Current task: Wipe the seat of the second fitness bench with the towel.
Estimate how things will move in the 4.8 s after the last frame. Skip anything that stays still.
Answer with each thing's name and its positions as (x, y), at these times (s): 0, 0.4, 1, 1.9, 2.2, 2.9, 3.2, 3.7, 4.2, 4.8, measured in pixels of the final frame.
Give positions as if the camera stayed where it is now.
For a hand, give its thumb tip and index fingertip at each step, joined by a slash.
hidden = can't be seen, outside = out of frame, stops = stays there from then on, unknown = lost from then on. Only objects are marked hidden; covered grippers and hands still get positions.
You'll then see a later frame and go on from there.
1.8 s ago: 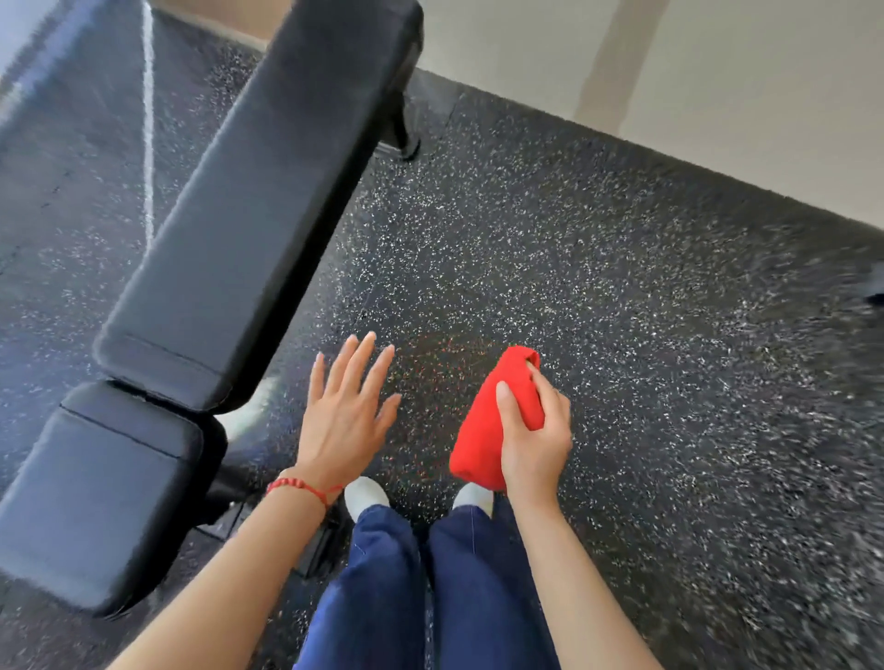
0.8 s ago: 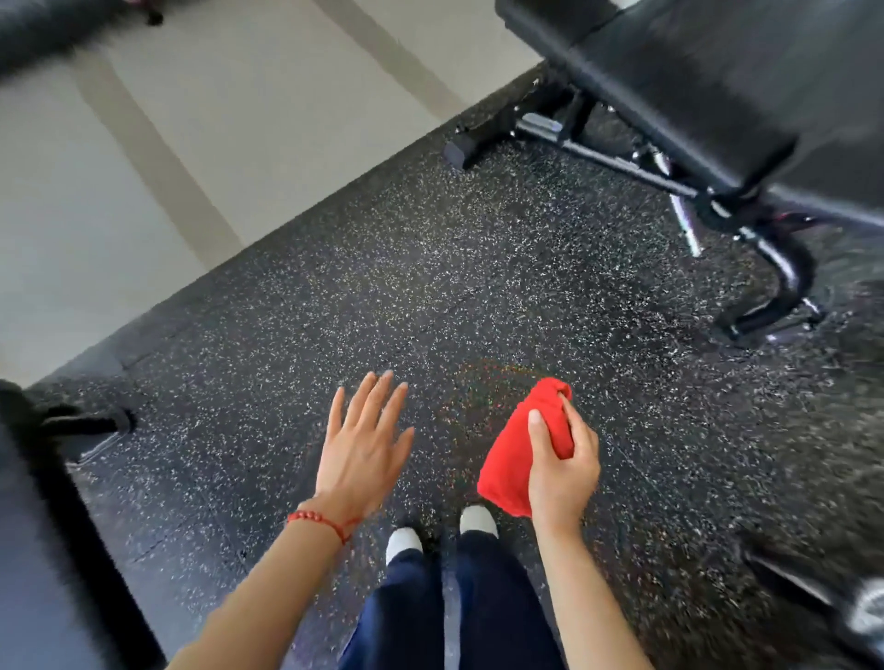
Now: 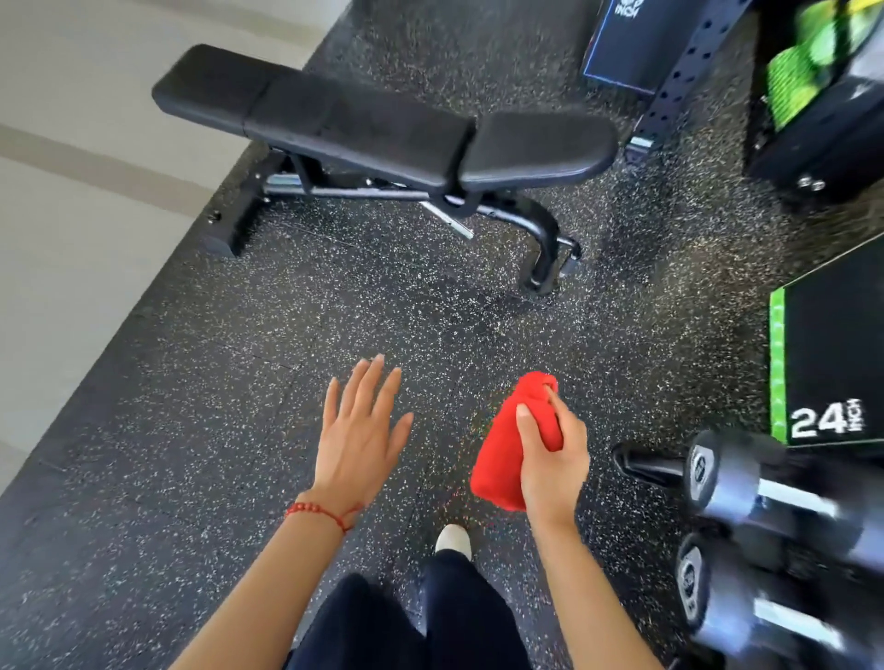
red towel: (515, 441) (563, 310) (583, 154) (598, 126) (593, 123) (574, 125) (569, 116) (541, 126) (523, 140) (512, 117)
left hand: (409, 404)/(390, 381) (460, 280)/(441, 263) (495, 133)/(481, 124) (511, 154)/(499, 151) (505, 163)/(495, 156) (504, 163)/(495, 152) (504, 164)/(494, 153) (500, 163)/(491, 152) (492, 164)/(486, 156) (453, 160)/(447, 155)
right hand: (522, 405)/(544, 384) (573, 278)/(595, 264) (595, 128)/(613, 123) (591, 117)/(601, 111) (585, 113)/(595, 105) (565, 115)/(572, 110) (561, 106)/(569, 100) (532, 117)/(538, 110) (514, 134)/(522, 126) (504, 107)/(513, 99)

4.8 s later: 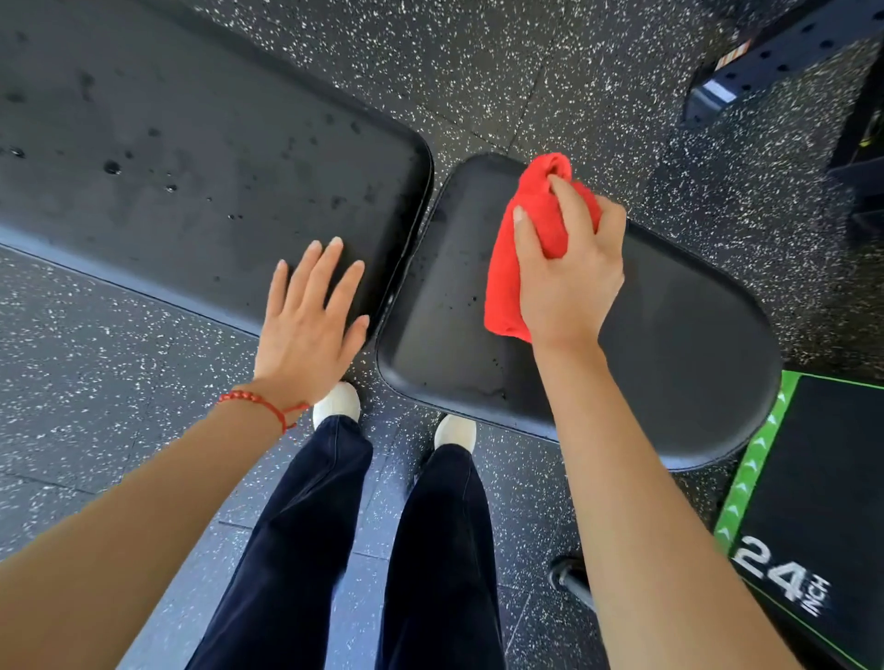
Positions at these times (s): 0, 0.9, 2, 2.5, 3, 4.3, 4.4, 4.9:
red towel: (536, 246) (460, 219) (353, 238) (361, 194) (301, 242) (227, 205) (246, 151) (150, 214)
left hand: (363, 312)/(351, 267) (354, 313)/(345, 273) (212, 252)/(210, 196) (214, 250)/(208, 192) (212, 248)/(210, 191) (81, 215)/(78, 156) (82, 214)/(80, 154) (51, 208)/(52, 149)
right hand: (521, 211)/(549, 179) (437, 191)/(459, 160) (315, 221)/(386, 196) (338, 165)/(388, 142) (266, 232)/(321, 192) (191, 191)/(238, 145) (211, 133)/(258, 86) (115, 207)/(169, 159)

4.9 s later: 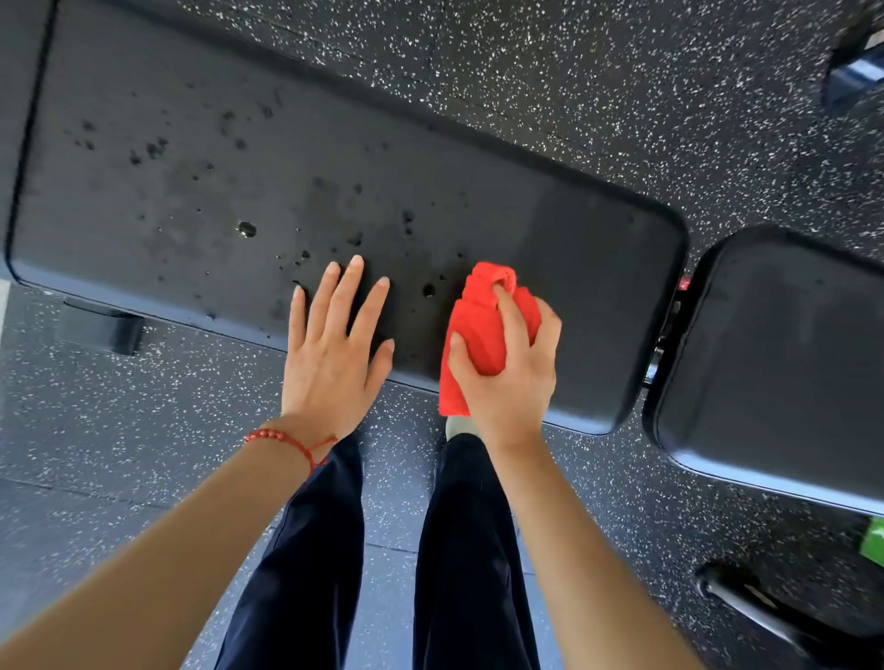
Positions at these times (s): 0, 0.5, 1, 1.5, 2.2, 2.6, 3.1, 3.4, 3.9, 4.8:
red towel: (485, 336) (495, 191) (423, 315) (426, 210) (363, 152) (300, 274) (266, 152) (251, 165) (208, 169) (118, 67)
left hand: (386, 334)/(376, 279) (342, 326)/(331, 269) (307, 315)/(297, 256) (236, 310)/(215, 252) (235, 310)/(216, 250) (217, 303)/(196, 243) (146, 269)/(119, 217) (145, 275)/(115, 217) (63, 275)/(39, 209) (35, 270)/(10, 200)
right hand: (456, 333)/(494, 283) (465, 179)/(509, 129) (391, 309)/(422, 253) (396, 198)/(447, 150) (326, 135)/(366, 78) (270, 278)/(294, 212) (227, 144)/(256, 76) (214, 159)/(254, 97) (169, 156)/(204, 93) (64, 43)/outside

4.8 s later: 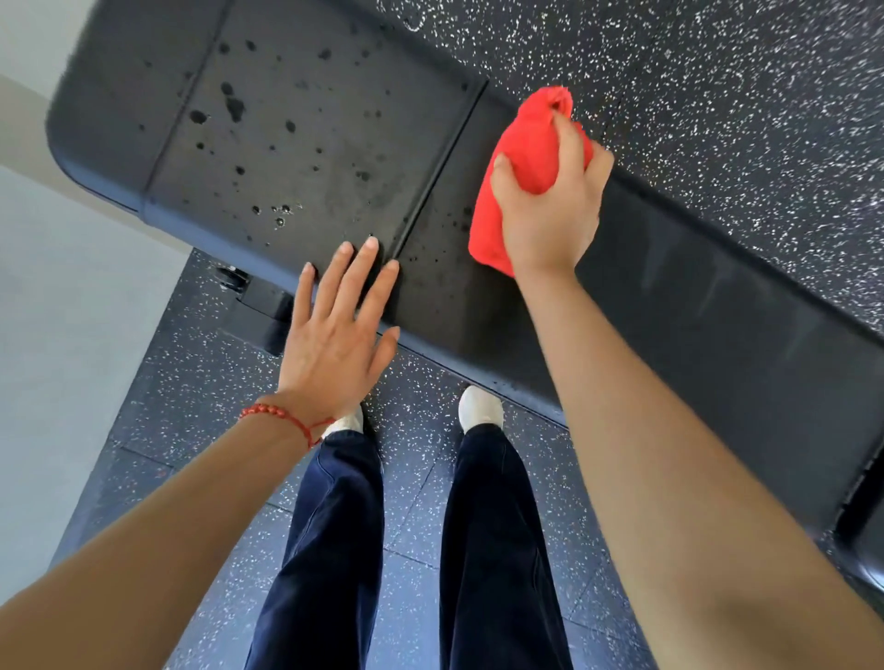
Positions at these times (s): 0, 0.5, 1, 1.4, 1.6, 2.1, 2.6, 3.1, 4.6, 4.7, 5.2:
red towel: (526, 178) (425, 301) (456, 169) (363, 239) (381, 159) (322, 181) (331, 108) (275, 134) outside (138, 30) (103, 176)
left hand: (392, 325)/(384, 262) (363, 298)/(346, 237) (347, 291)/(331, 230) (255, 240)/(225, 176) (248, 234)/(219, 174) (246, 237)/(220, 177) (226, 221)/(199, 162) (170, 150)/(143, 98) (82, 193)/(70, 133) (72, 198)/(61, 138) (26, 205)/(27, 143)
right hand: (500, 157)/(549, 113) (391, 301)/(428, 242) (423, 154)/(465, 100) (332, 232)/(368, 174) (348, 140)/(395, 86) (288, 179)/(314, 114) (300, 106)/(314, 36) (247, 141)/(254, 72) outside (96, 18)/outside (78, 178)/(92, 105)

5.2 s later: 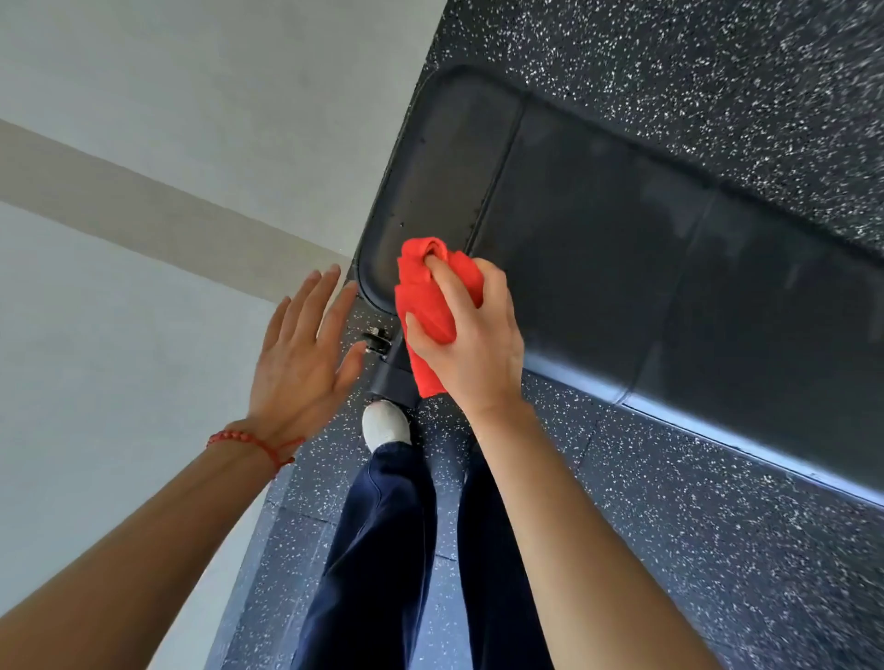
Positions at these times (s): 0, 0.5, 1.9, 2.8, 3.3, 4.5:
red towel: (435, 312) (592, 360) (680, 461) (756, 491) (734, 483) (859, 530)
left hand: (360, 339)/(347, 285) (479, 328)/(473, 271) (673, 391)/(708, 369) (696, 398)/(712, 366) (794, 423)/(833, 407) (868, 464)/outside
right hand: (414, 315)/(430, 256) (572, 350)/(604, 310) (713, 459)/(722, 479) (787, 486)/(801, 503) (751, 468)/(768, 481) outside

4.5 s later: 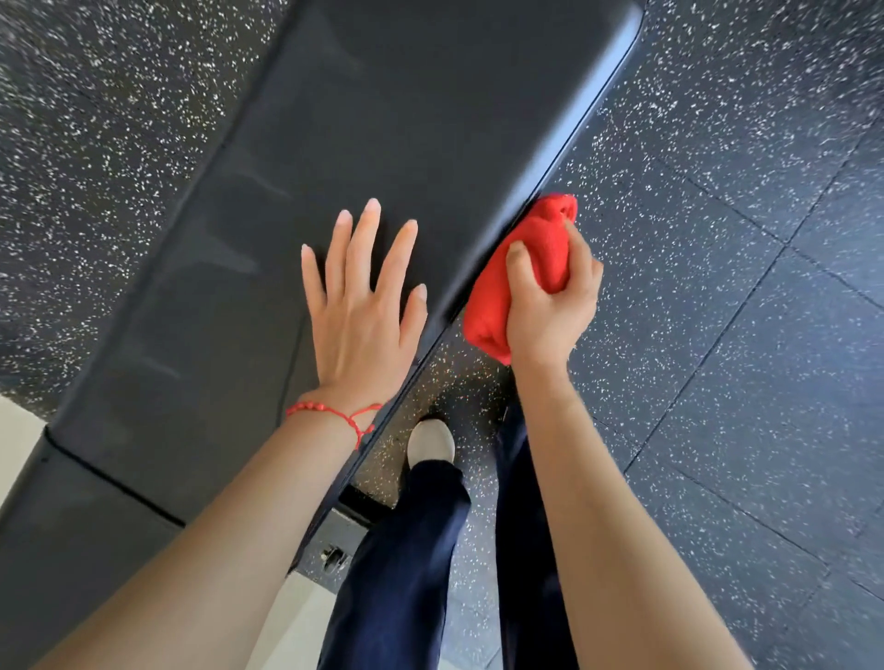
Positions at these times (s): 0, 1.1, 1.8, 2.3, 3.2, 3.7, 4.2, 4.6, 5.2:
red towel: (518, 278) (576, 194) (634, 108) (719, 36) outside outside outside outside hidden
left hand: (411, 282)/(407, 223) (473, 182)/(460, 127) (579, 13)/outside outside outside outside outside outside unknown
right hand: (514, 243)/(555, 214) (569, 161)/(596, 142) (625, 78)/(657, 50) outside outside outside outside outside unknown

